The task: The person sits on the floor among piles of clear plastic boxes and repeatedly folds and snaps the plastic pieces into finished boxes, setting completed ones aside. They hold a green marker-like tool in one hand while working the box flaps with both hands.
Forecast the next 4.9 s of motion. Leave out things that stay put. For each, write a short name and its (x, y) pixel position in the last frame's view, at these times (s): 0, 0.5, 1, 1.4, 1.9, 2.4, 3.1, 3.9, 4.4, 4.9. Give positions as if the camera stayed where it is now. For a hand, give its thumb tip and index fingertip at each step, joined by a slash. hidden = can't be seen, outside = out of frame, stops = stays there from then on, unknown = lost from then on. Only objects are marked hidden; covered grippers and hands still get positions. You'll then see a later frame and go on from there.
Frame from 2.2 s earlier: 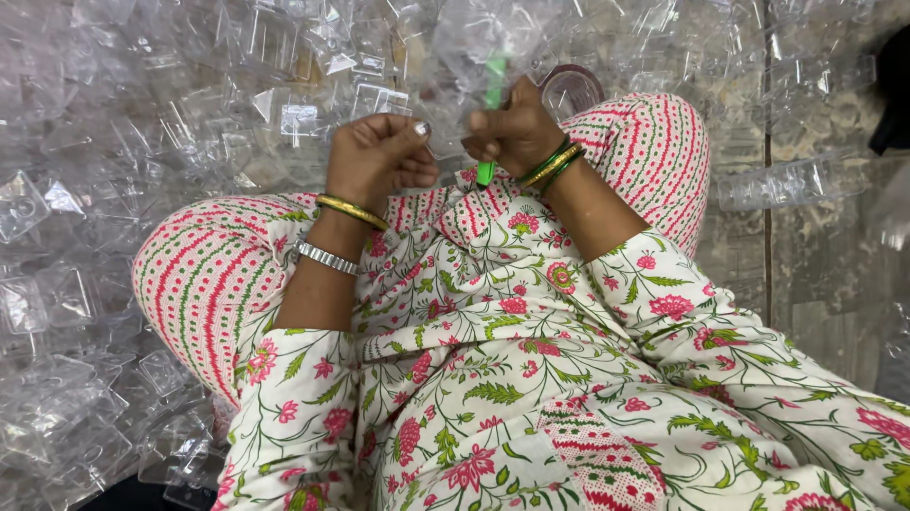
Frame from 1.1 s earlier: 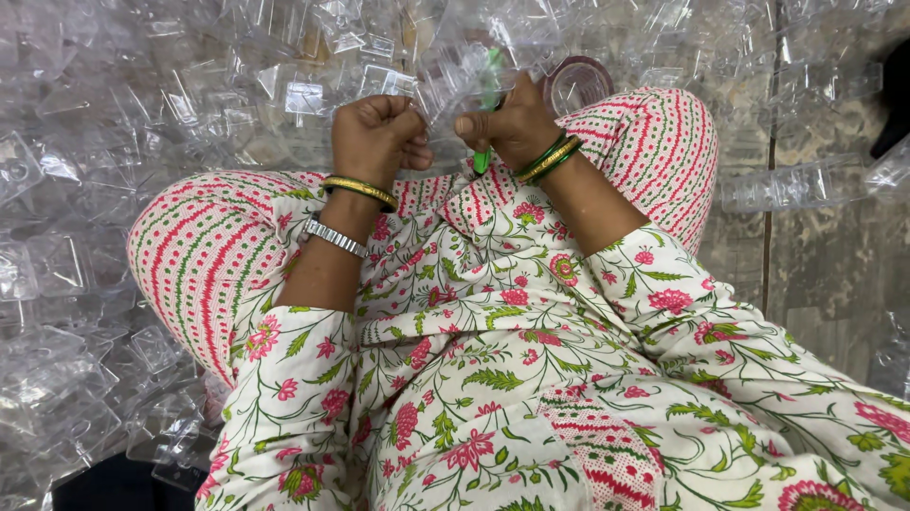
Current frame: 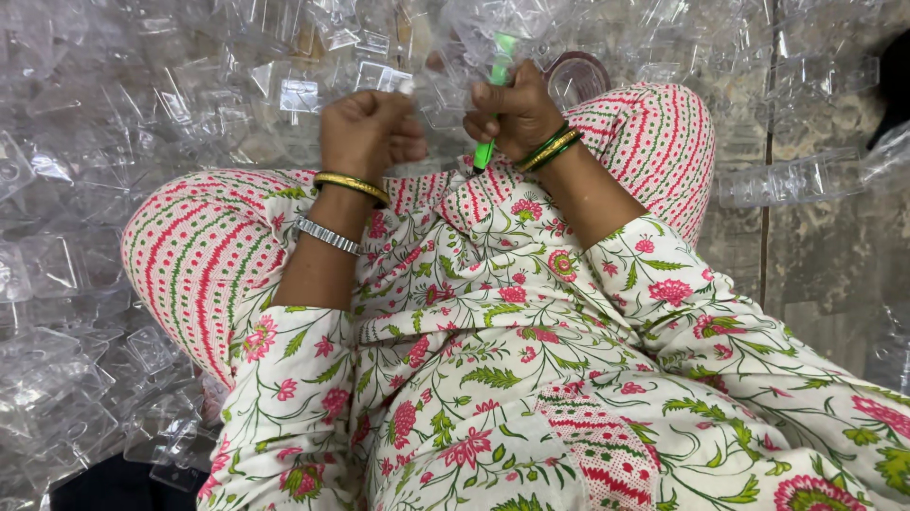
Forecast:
green craft knife: (493, 102) (493, 103) (491, 105) (490, 108) (483, 129) (469, 92) (510, 86) (569, 80) (558, 103) (506, 136)
tall stack of clear plastic boxes: (481, 50) (484, 49) (479, 52) (475, 43) (429, 75) (409, 93) (385, 108) (434, 76) (444, 78) (465, 90)
left hand: (405, 100)/(408, 106) (418, 110)/(424, 118) (399, 90)/(408, 132) (414, 118)/(423, 126) (444, 121)/(419, 62) (404, 127)/(399, 66) (393, 114)/(377, 73) (449, 133)/(397, 78) (458, 141)/(420, 67) (444, 143)/(428, 68)
right hand: (472, 87)/(450, 53) (476, 94)/(460, 64) (475, 91)/(449, 55) (472, 102)/(460, 67) (467, 82)/(453, 99) (455, 113)/(463, 79) (477, 60)/(466, 57) (529, 58)/(504, 48) (489, 137)/(516, 30) (452, 174)/(462, 96)

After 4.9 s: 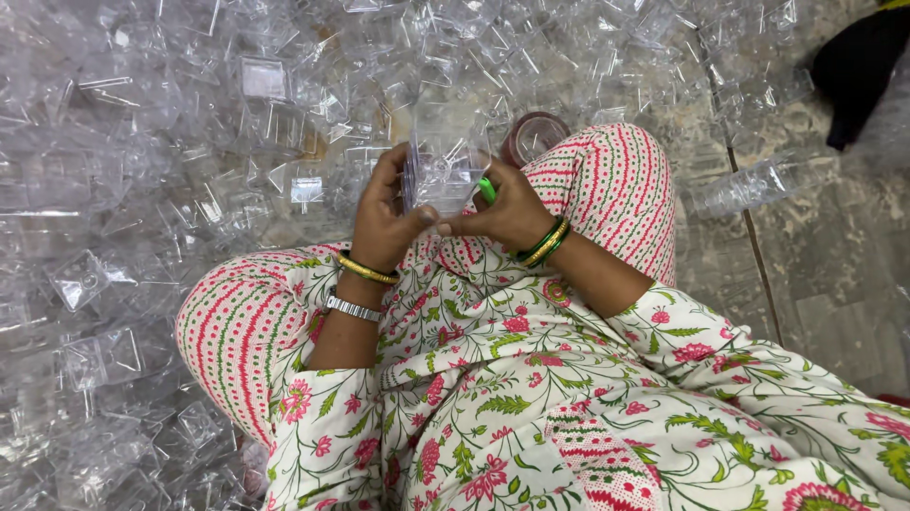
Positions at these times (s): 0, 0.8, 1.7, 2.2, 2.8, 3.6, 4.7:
green craft knife: (488, 190) (758, 238) (570, 250) (562, 254) (558, 251) (789, 188) (833, 213)
tall stack of clear plastic boxes: (446, 159) (767, 179) (511, 236) (504, 237) (497, 258) (758, 141) (827, 144)
single clear plastic box: hidden hidden (498, 222) (495, 223) (448, 209) (421, 155) (523, 143)
left hand: (435, 205)/(413, 147) (350, 177)/(325, 164) (541, 291)/(501, 182) (523, 276)/(487, 187) (490, 245)/(429, 181) (453, 184)/(417, 139) (524, 167)/(507, 114)
right hand: (447, 230)/(445, 165) (718, 207)/(767, 178) (529, 302)/(513, 225) (522, 309)/(500, 232) (518, 302)/(499, 228) (752, 177)/(821, 131) (793, 195)/(865, 140)

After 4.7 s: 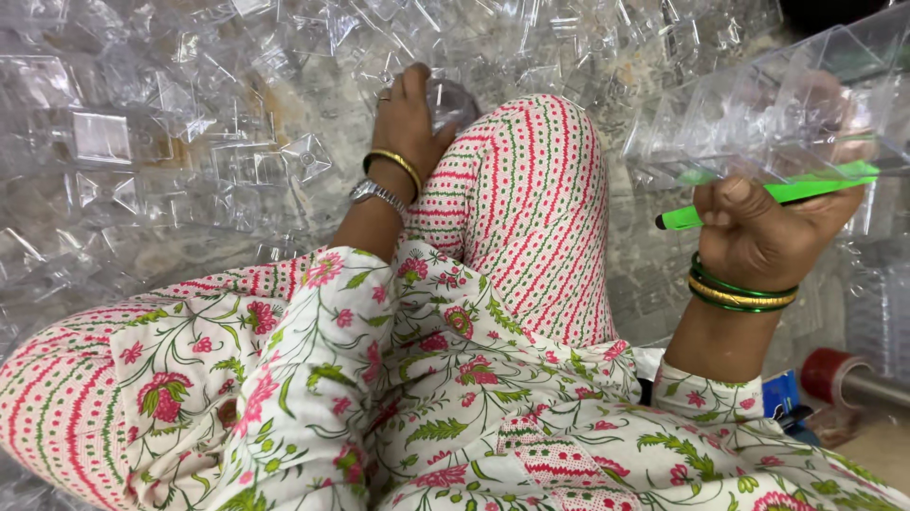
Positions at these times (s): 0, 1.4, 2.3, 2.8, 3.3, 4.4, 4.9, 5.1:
green craft knife: (768, 196) (375, 113) (395, 153) (387, 158) (382, 160) (392, 159) (389, 154) (383, 174)
tall stack of clear plastic boxes: (768, 111) (284, 133) (228, 160) (278, 146) (244, 143) (211, 145) (204, 148) (185, 146)
single clear plastic box: (446, 102) (414, 107) stops
left hand: (452, 130)/(422, 68) (292, 192)/(213, 142) (286, 242)/(243, 165) (308, 226)/(261, 158) (294, 223)/(243, 147) (283, 226)/(230, 154) (267, 227)/(225, 154) (237, 222)/(214, 156)
right hand: (724, 177)/(814, 102) (345, 140)/(355, 98) (352, 122)/(348, 98) (351, 153)/(346, 120) (338, 145)/(338, 134) (344, 153)/(364, 165) (335, 167)/(335, 163) (347, 184)/(324, 177)

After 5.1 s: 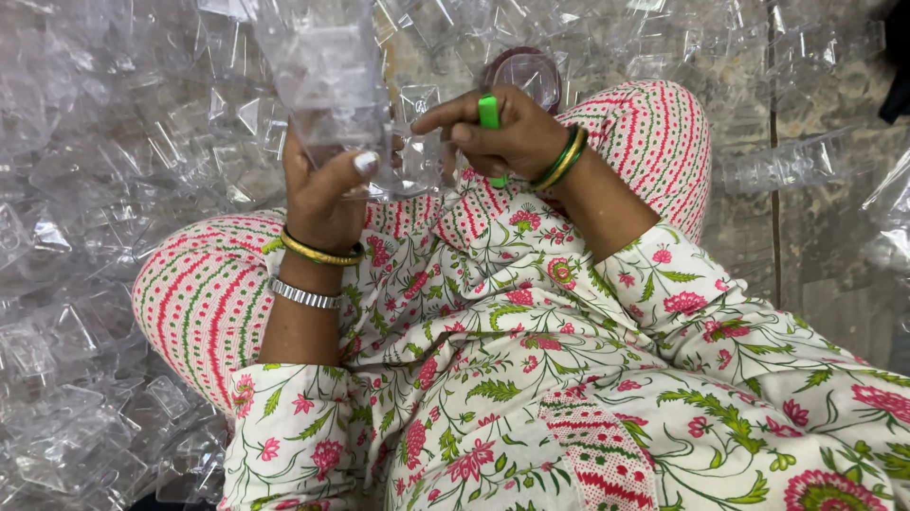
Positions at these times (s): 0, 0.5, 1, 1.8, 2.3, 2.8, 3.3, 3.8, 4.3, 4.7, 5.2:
green craft knife: (492, 136) (490, 139) (478, 149) (497, 130) (497, 127) (539, 61) (637, 39) (536, 181) (789, 275) (737, 251) (805, 190)
tall stack of clear plastic boxes: (327, 78) (356, 93) (412, 110) (399, 96) (388, 92) (411, 88) (471, 72) (489, 148) (809, 214) (775, 208) (776, 207)
left hand: (361, 158)/(344, 94) (385, 164)/(350, 82) (427, 176)/(381, 118) (406, 171)/(375, 92) (401, 169)/(379, 90) (418, 163)/(386, 104) (443, 179)/(409, 117) (479, 224)/(457, 118) (360, 138)/(345, 103) (311, 113)/(295, 96) (267, 74)/(283, 98)
right hand: (458, 141)/(433, 132) (442, 152)/(444, 156) (448, 148)/(450, 151) (457, 130)/(457, 117) (456, 111)/(457, 111) (496, 59)/(498, 42) (581, 16)/(573, 24) (480, 226)/(490, 156) (753, 240)/(821, 225) (723, 203)/(775, 193) (780, 139)/(799, 139)

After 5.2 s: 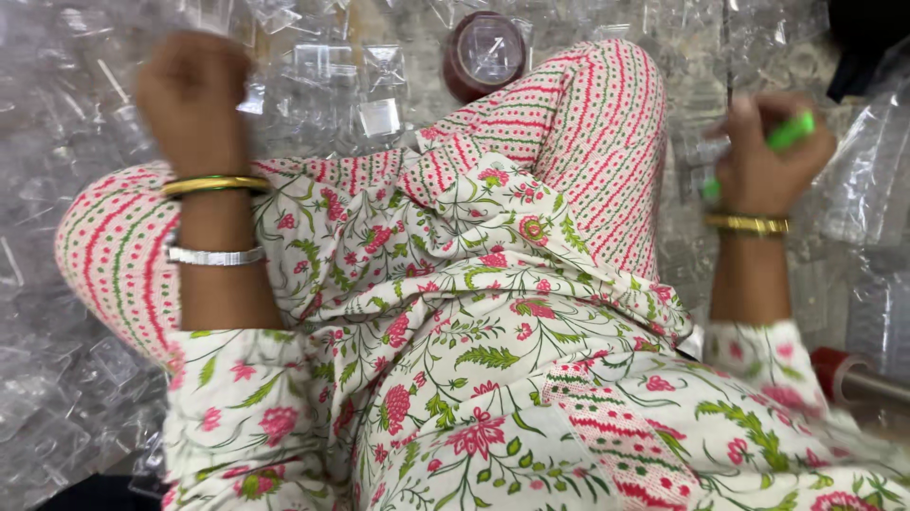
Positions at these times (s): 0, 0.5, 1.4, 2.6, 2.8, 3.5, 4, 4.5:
green craft knife: (761, 153) (397, 88) (394, 83) (453, 67) (434, 29) (385, 54) (362, 84) (403, 53)
short stack of clear plastic boxes: hidden hidden hidden (382, 88) (360, 85) (323, 87) (309, 82) (293, 57)
left hand: (217, 17)/(236, 49) (403, 186)/(371, 176) (439, 173)/(418, 174) (357, 81)/(360, 68) (314, 56)/(364, 48) (235, 47)/(298, 26) (235, 58)/(273, 35) (271, 40)/(262, 46)
right hand: (736, 103)/(754, 104) (384, 94)/(387, 89) (392, 96)/(384, 72) (418, 74)/(418, 73) (402, 58)/(398, 53) (397, 45)/(393, 83) (371, 84)/(378, 123) (394, 69)/(383, 13)

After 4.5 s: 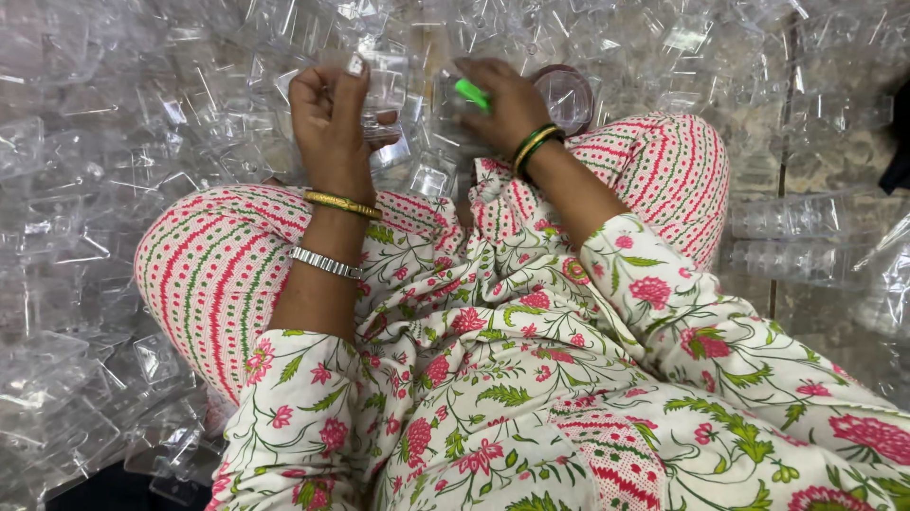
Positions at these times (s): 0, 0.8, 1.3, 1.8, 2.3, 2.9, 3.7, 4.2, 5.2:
green craft knife: (472, 94) (474, 92) (531, 84) (503, 92) (464, 111) (475, 107) (519, 79) (466, 78) (467, 90)
short stack of clear plastic boxes: (370, 88) (382, 110) (391, 106) (426, 134) (405, 118) (381, 89) (443, 84) (385, 112) (359, 108)
left hand: (354, 71)/(341, 72) (369, 76)/(356, 74) (424, 131)/(405, 99) (442, 142)/(429, 86) (378, 77)/(400, 64) (352, 55)/(330, 18) (449, 108)/(421, 60) (295, 72)/(385, 54) (336, 93)/(332, 60)
right hand: (460, 107)/(460, 54) (451, 103)/(465, 83) (498, 59)/(495, 69) (467, 94)/(461, 95) (441, 136)/(452, 124) (455, 131)/(479, 107) (492, 33)/(469, 56) (463, 78)/(449, 18) (459, 105)/(459, 64)

